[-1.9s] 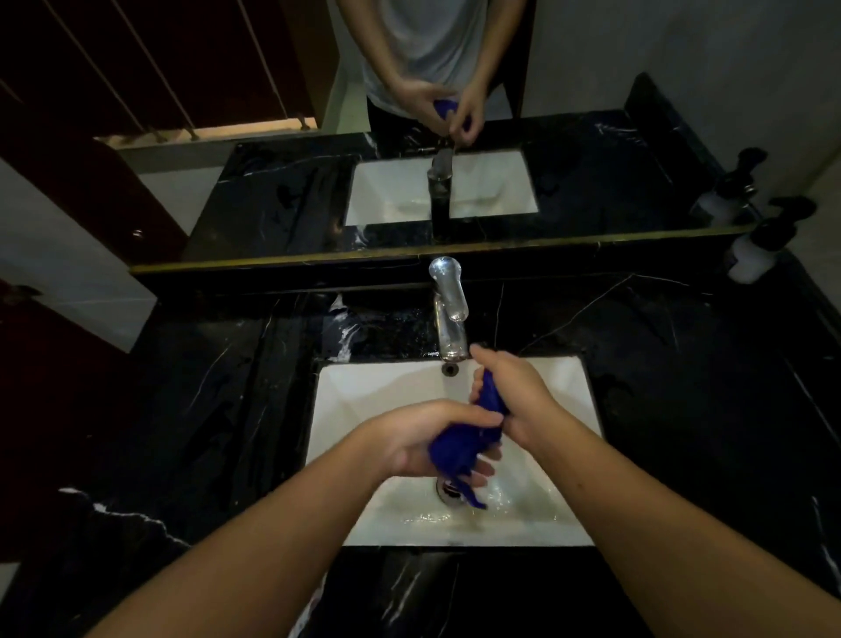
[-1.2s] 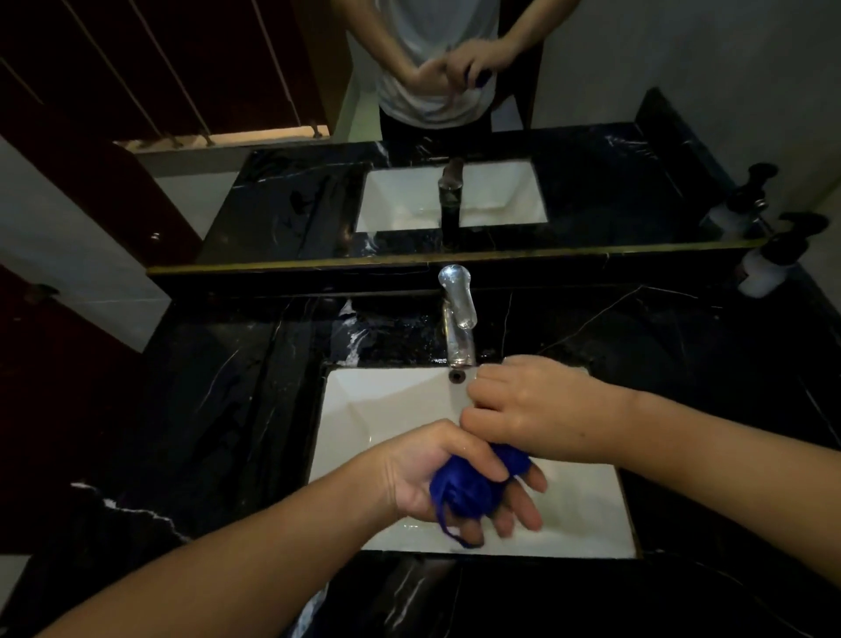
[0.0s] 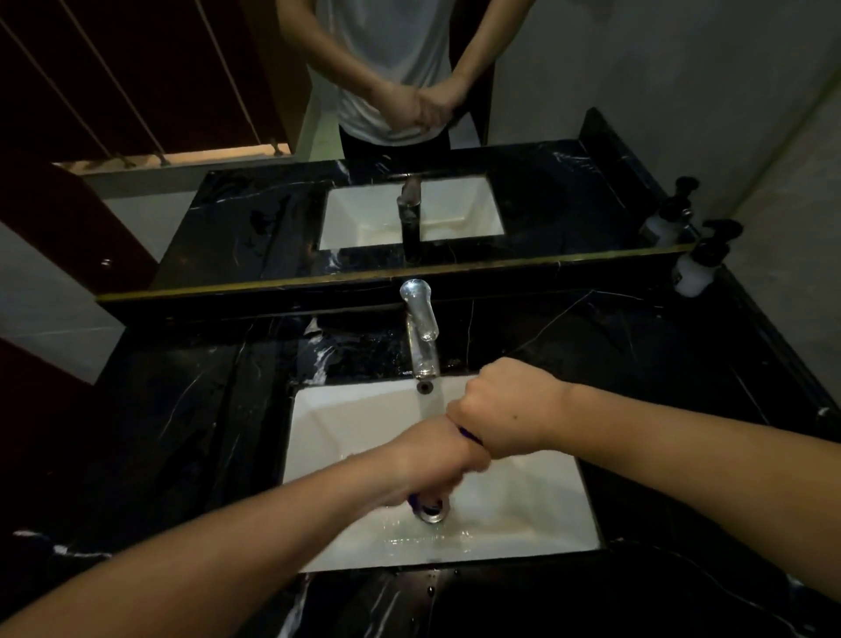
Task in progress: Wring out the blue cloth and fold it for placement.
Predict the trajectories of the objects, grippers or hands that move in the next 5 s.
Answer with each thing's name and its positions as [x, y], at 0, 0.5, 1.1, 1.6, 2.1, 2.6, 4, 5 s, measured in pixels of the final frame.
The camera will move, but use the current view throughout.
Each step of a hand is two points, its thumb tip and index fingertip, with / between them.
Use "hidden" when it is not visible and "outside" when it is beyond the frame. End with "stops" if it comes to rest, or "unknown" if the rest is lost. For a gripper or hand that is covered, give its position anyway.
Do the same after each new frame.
blue cloth: [468, 437] [441, 444] [407, 454] [433, 384] [416, 357] [415, 387] [430, 472] [456, 460]
left hand: [478, 466]/[461, 461] [418, 401]/[412, 396] [457, 472]/[433, 458] [388, 343]/[413, 361] [346, 297]/[378, 338] [377, 318]/[368, 365] [455, 387]/[412, 422] [493, 375]/[463, 404]
right hand: [470, 423]/[469, 418] [440, 422]/[435, 428] [455, 443]/[436, 414] [467, 395]/[464, 385] [422, 357]/[430, 350] [427, 411]/[430, 408] [416, 529]/[443, 505] [454, 517]/[466, 495]

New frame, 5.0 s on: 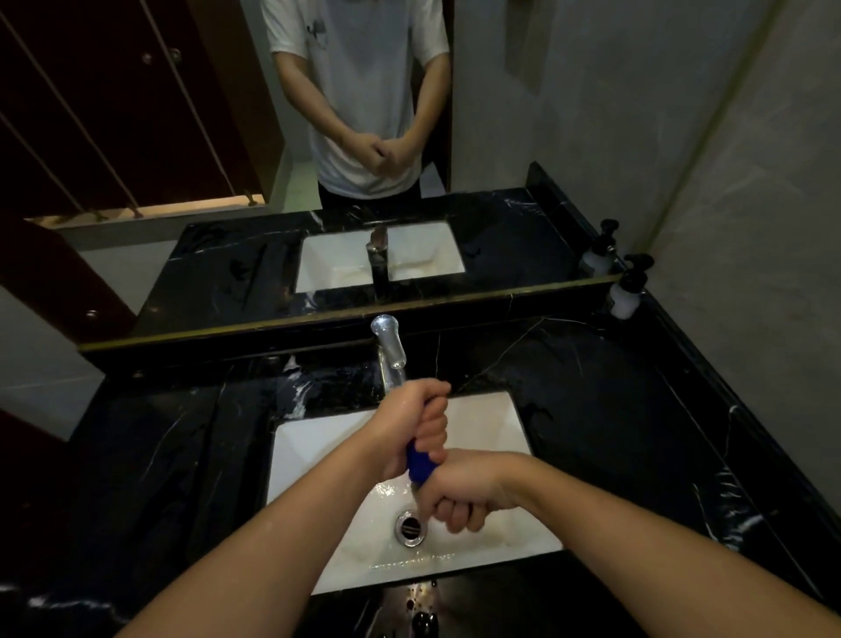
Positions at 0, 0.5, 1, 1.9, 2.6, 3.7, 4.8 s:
blue cloth: [420, 464] [469, 410] [506, 376] [533, 401] [569, 511] [611, 477] outside
left hand: [449, 390]/[423, 414] [483, 417]/[449, 374] [471, 397]/[442, 366] [505, 310]/[507, 295] [545, 451]/[513, 405] [565, 418]/[563, 377] [806, 486]/[827, 498]
right hand: [422, 516]/[430, 495] [494, 408]/[477, 424] [595, 376]/[572, 399] [548, 389]/[532, 363] [589, 479]/[608, 455] [648, 491]/[635, 439] outside

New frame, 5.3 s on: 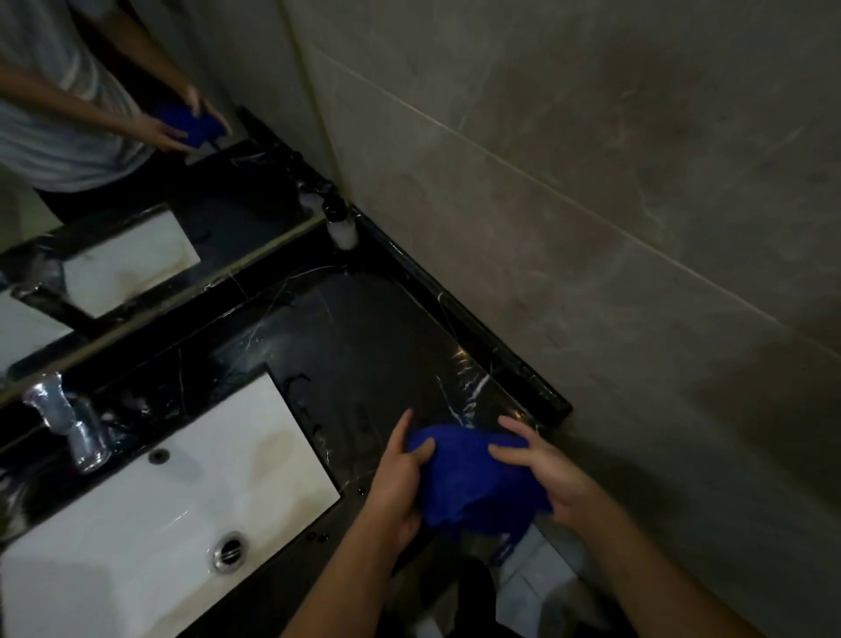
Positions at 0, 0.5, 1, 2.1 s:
blue cloth: [476, 484] [457, 419] [449, 414] [458, 436]
left hand: [437, 442]/[419, 407] [439, 430]/[420, 402] [457, 439]/[442, 402] [448, 472]/[431, 428]
right hand: [485, 451]/[492, 416] [477, 393]/[466, 357] [458, 425]/[456, 384] [473, 437]/[474, 395]

